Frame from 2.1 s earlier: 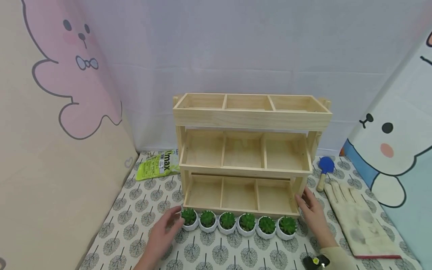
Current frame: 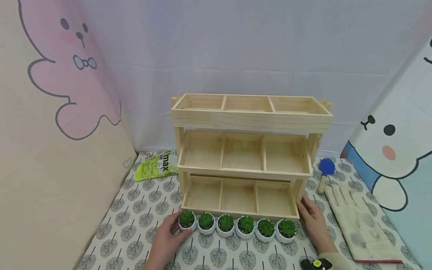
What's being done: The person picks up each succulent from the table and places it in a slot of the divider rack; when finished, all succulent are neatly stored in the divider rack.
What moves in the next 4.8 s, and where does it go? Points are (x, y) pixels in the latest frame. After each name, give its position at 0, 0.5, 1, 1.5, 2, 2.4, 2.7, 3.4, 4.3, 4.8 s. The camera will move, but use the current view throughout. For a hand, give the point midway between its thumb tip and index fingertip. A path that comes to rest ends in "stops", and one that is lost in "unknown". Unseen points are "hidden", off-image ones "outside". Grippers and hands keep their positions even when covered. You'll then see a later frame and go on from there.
green succulent in white pot: (187, 221) (184, 220) (182, 215) (185, 206) (191, 199) (195, 195) (199, 194) (203, 193) stops
left hand: (186, 220) (184, 220) (181, 216) (185, 207) (189, 198) (193, 194) (197, 194) (202, 194) stops

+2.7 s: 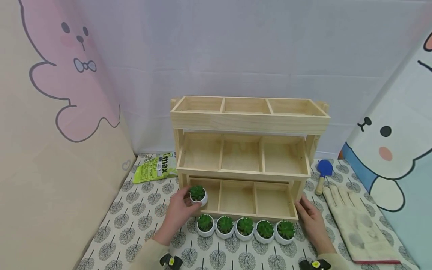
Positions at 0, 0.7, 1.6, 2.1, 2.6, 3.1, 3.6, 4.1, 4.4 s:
left hand: (196, 195) (202, 196) (203, 196) (203, 196) (203, 194) (197, 200) (193, 211) (200, 220) (204, 223)

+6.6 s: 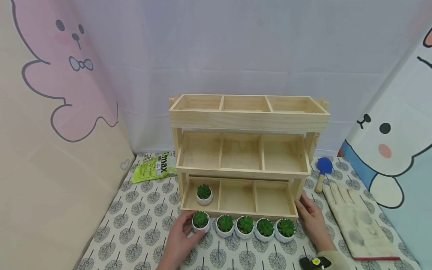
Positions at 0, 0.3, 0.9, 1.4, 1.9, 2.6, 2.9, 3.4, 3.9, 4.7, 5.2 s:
green succulent in white pot: (200, 222) (200, 219) (200, 214) (202, 206) (208, 201) (218, 196) (223, 192) (233, 194) (237, 195) stops
left hand: (200, 222) (199, 219) (199, 213) (200, 206) (206, 200) (216, 196) (222, 192) (233, 193) (238, 194) stops

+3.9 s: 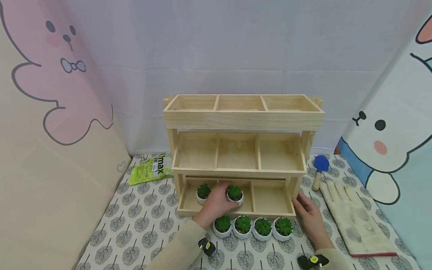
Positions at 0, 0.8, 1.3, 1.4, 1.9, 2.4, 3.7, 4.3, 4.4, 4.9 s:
left hand: (235, 193) (237, 196) (236, 196) (236, 196) (234, 195) (228, 198) (221, 221) (224, 225) stops

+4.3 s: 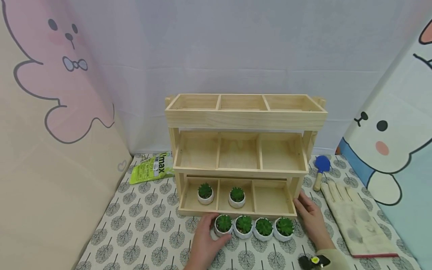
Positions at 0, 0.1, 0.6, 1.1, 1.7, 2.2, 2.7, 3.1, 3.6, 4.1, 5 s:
green succulent in white pot: (223, 225) (223, 225) (223, 225) (222, 226) (222, 224) (227, 217) (235, 206) (249, 203) (263, 200) (268, 198) (274, 197)
left hand: (225, 225) (225, 224) (225, 224) (224, 225) (223, 222) (228, 216) (236, 206) (250, 202) (264, 199) (270, 197) (273, 195)

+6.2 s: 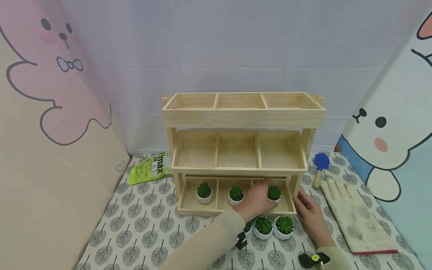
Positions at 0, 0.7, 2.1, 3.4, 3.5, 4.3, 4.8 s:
left hand: (273, 190) (269, 203) (245, 221) (243, 226) (243, 226) (240, 227) (239, 229)

